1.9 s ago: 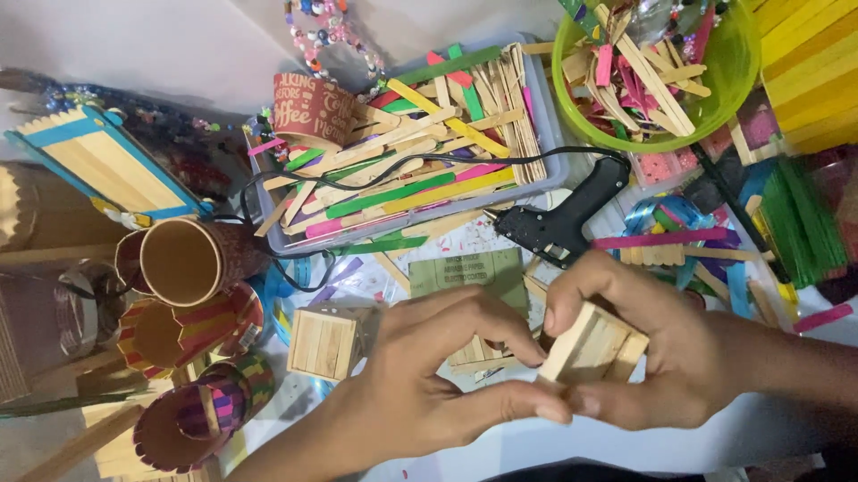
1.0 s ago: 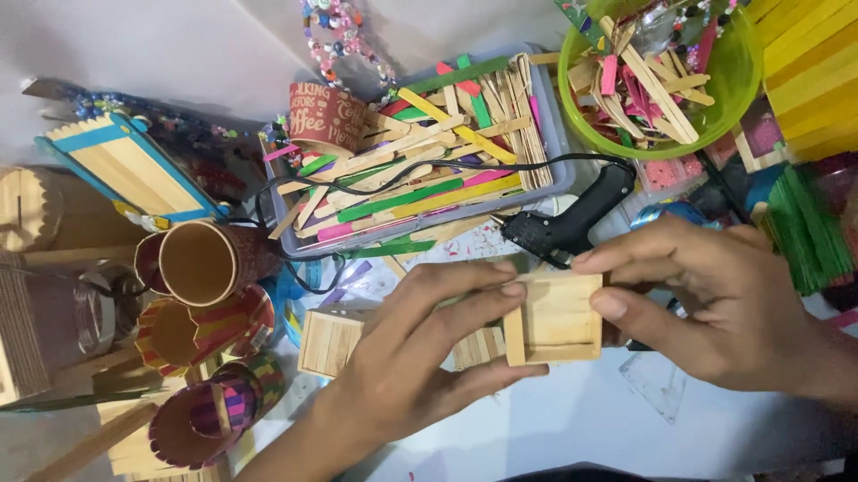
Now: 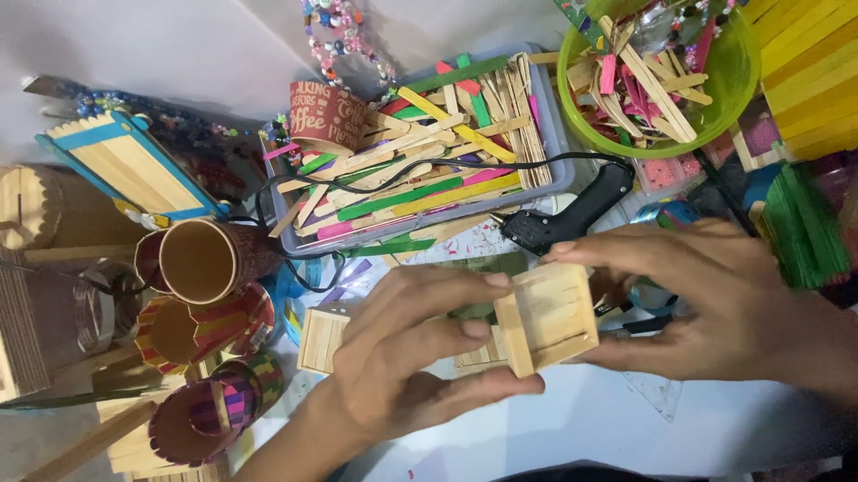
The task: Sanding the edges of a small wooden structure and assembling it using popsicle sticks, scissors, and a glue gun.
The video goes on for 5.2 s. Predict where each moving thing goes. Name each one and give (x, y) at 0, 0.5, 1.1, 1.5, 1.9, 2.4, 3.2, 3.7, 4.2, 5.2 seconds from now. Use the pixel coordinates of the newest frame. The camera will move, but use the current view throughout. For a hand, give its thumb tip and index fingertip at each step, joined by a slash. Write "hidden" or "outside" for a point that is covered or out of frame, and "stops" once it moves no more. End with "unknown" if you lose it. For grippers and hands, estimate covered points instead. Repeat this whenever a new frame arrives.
small open popsicle-stick tray: (547, 317) (550, 343) (544, 335) (520, 322) (452, 285) (458, 268) (458, 321) (516, 284) (534, 268) (559, 256)
short plain popsicle stick piece: hidden hidden hidden hidden hidden hidden (580, 288) (597, 267) (595, 262) (556, 280)
left hand: (535, 388)/(479, 330) (562, 384)/(538, 300) (521, 354)/(508, 317) (491, 340)/(484, 304) (476, 331)/(456, 314) (484, 336)/(442, 298) (466, 367)/(460, 354) (503, 336)/(503, 239) (564, 325)/(497, 222) (531, 293)/(531, 244)
right hand: (576, 353)/(563, 253) (545, 367)/(535, 275) (576, 381)/(537, 291) (569, 323)/(535, 275) (538, 345)/(498, 319) (528, 373)/(532, 375) (575, 298)/(583, 301) (598, 290)/(585, 238) (586, 284)/(612, 246) (598, 303)/(603, 276)

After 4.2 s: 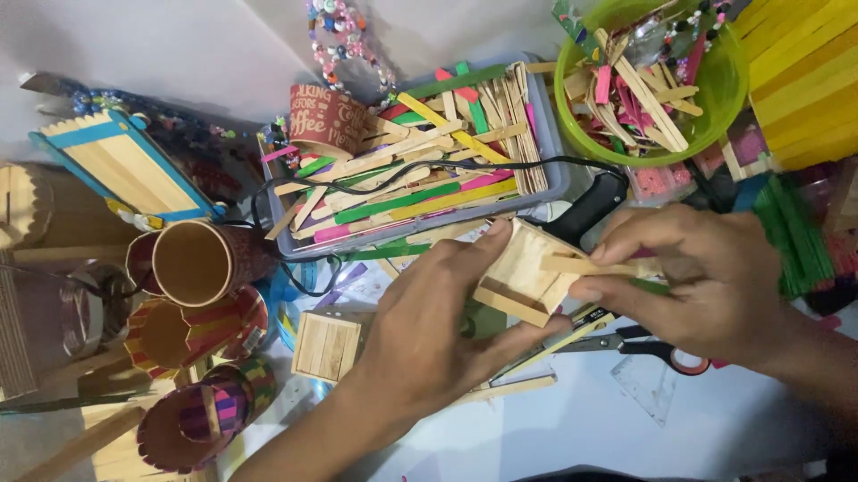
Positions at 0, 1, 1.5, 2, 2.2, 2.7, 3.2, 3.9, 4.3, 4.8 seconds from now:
small open popsicle-stick tray: (531, 272) (554, 261) (555, 260) (529, 243) (532, 245) (549, 258) (544, 257) (568, 264) (564, 268) (452, 267)
short plain popsicle stick piece: (590, 266) (551, 284) (556, 286) (568, 277) (558, 280) (541, 282) (539, 286) (562, 297) (561, 301) (562, 270)
left hand: (560, 328)/(496, 226) (528, 296)/(528, 248) (529, 304)/(535, 258) (500, 285)/(520, 240) (498, 288)/(518, 244) (515, 296)/(530, 272) (515, 293)/(524, 287) (504, 299)/(527, 301) (500, 291)/(517, 309) (440, 294)/(436, 293)
right hand: (581, 288)/(606, 251) (592, 307)/(597, 281) (605, 298)/(615, 269) (626, 312)/(630, 290) (616, 308)/(625, 282) (597, 295)/(606, 278) (591, 306)/(602, 276) (609, 296)/(623, 277) (608, 301)/(618, 282) (607, 261)/(597, 245)

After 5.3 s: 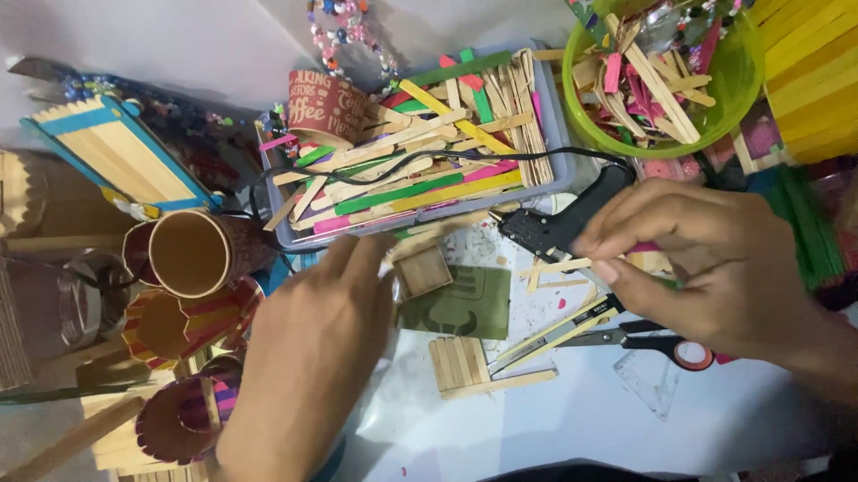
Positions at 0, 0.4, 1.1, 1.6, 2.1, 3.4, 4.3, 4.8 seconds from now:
short plain popsicle stick piece: (559, 266) (589, 271) (532, 299) hidden hidden hidden hidden hidden
sandpaper sheet, black with green back: (456, 300) (487, 304) (508, 302) (495, 329) (500, 323) (505, 326) stops
left hand: (385, 285)/(396, 241) (455, 311)/(473, 294) (483, 282)/(489, 273) (501, 317)/(471, 291) (507, 323)/(486, 286) (504, 319)/(500, 291) stops
right hand: (598, 261)/(598, 254) (576, 279)/(550, 267) (544, 303)/(534, 287) (518, 296)/(515, 292) (531, 296)/(539, 299) (526, 313)/(545, 329) (536, 307)/(552, 335) (529, 308)/(542, 330)

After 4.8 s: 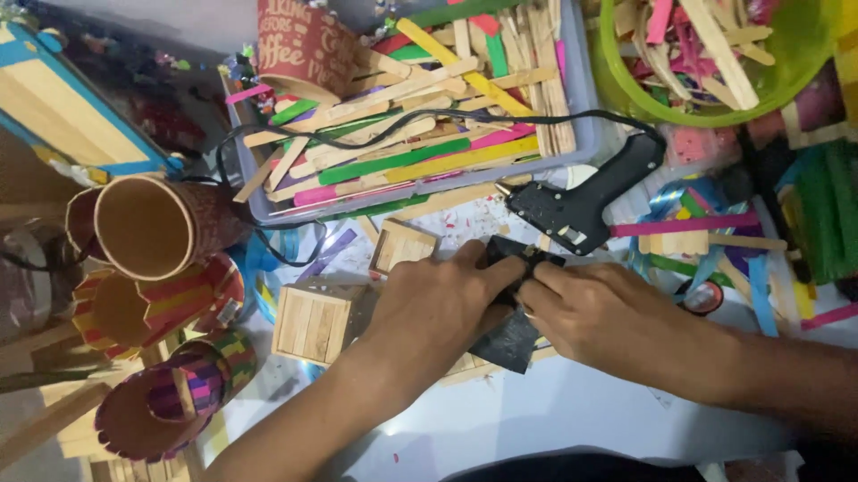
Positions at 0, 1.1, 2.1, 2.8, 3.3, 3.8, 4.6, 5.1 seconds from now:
small open popsicle-stick tray: (402, 249) (402, 249) (402, 249) (402, 249) (402, 249) (402, 249) (402, 249) (442, 264)
short plain popsicle stick piece: hidden hidden (558, 309) hidden hidden hidden (629, 321) (613, 288)
left hand: (507, 305)/(503, 272) (508, 309)/(507, 270) (500, 279)/(494, 288) (504, 292)/(503, 286) (504, 306)/(505, 281) (502, 317)/(505, 278) (553, 340)/(546, 325) (397, 260)/(429, 215)
right hand: (537, 292)/(549, 316) (551, 314)/(556, 329) (539, 301)/(549, 303) (529, 292)/(556, 319) (529, 291)/(549, 310) (530, 300)/(563, 318) (586, 341)/(565, 328) (596, 302)/(546, 285)

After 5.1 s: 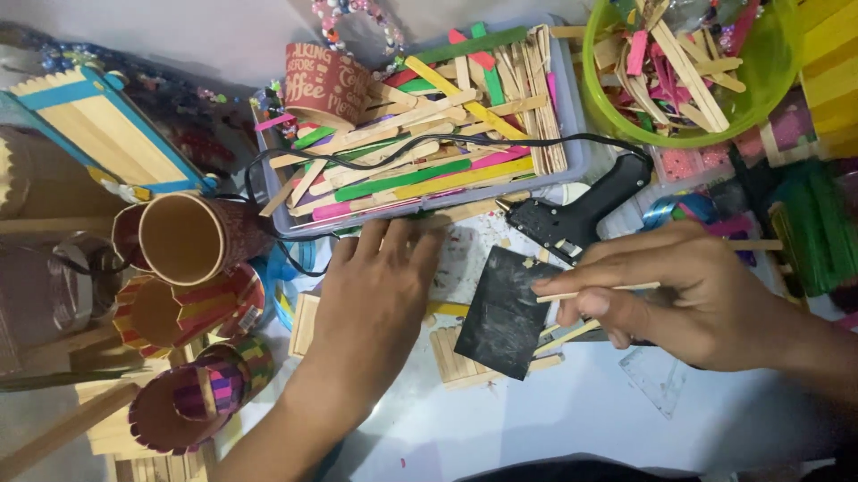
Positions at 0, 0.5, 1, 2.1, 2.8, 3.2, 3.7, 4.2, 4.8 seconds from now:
small open popsicle-stick tray: (438, 263) (479, 279) (528, 298) (577, 279) (571, 278) (539, 256) (559, 271) stops
short plain popsicle stick piece: (597, 291) (579, 284) (584, 304) (549, 322) (554, 303) (560, 270) (547, 309) (549, 305) (556, 313)
left hand: (405, 269)/(435, 228) (435, 275)/(423, 259) (516, 304)/(551, 244) (558, 348)/(545, 260) (527, 316)/(532, 247) (498, 303)/(495, 228) (524, 331)/(518, 231) (524, 334)/(522, 234) (502, 315)/(511, 243)
right hand: (581, 303)/(538, 289) (567, 301)/(546, 281) (603, 325)/(604, 301) (602, 341)/(565, 324) (617, 317)/(573, 306) (628, 301)/(612, 270) (605, 322)/(587, 290) (602, 314)/(589, 289) (619, 316)/(618, 289)

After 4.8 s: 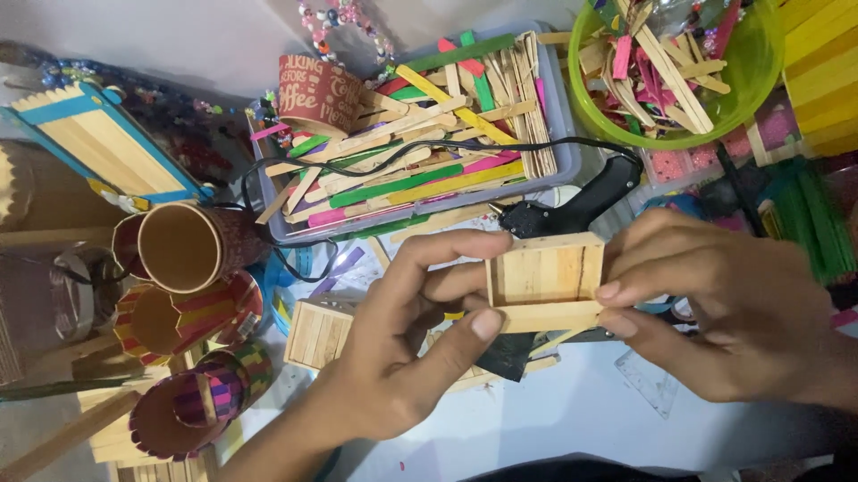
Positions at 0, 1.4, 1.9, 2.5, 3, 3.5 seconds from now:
small open popsicle-stick tray: (544, 280) (564, 288) (556, 288) (553, 260) (564, 268) (571, 269)
short plain popsicle stick piece: (547, 316) (571, 324) (567, 324) (554, 294) (567, 300) (579, 300)
left hand: (490, 320)/(499, 249) (516, 347)/(526, 270) (518, 343)/(527, 254) (502, 297)/(507, 251) (508, 306)/(514, 263) (505, 304)/(520, 265)
right hand: (609, 319)/(607, 292) (609, 301)/(627, 279) (603, 299)/(618, 279) (611, 284)/(612, 270) (610, 294)/(624, 285) (612, 293)/(629, 281)

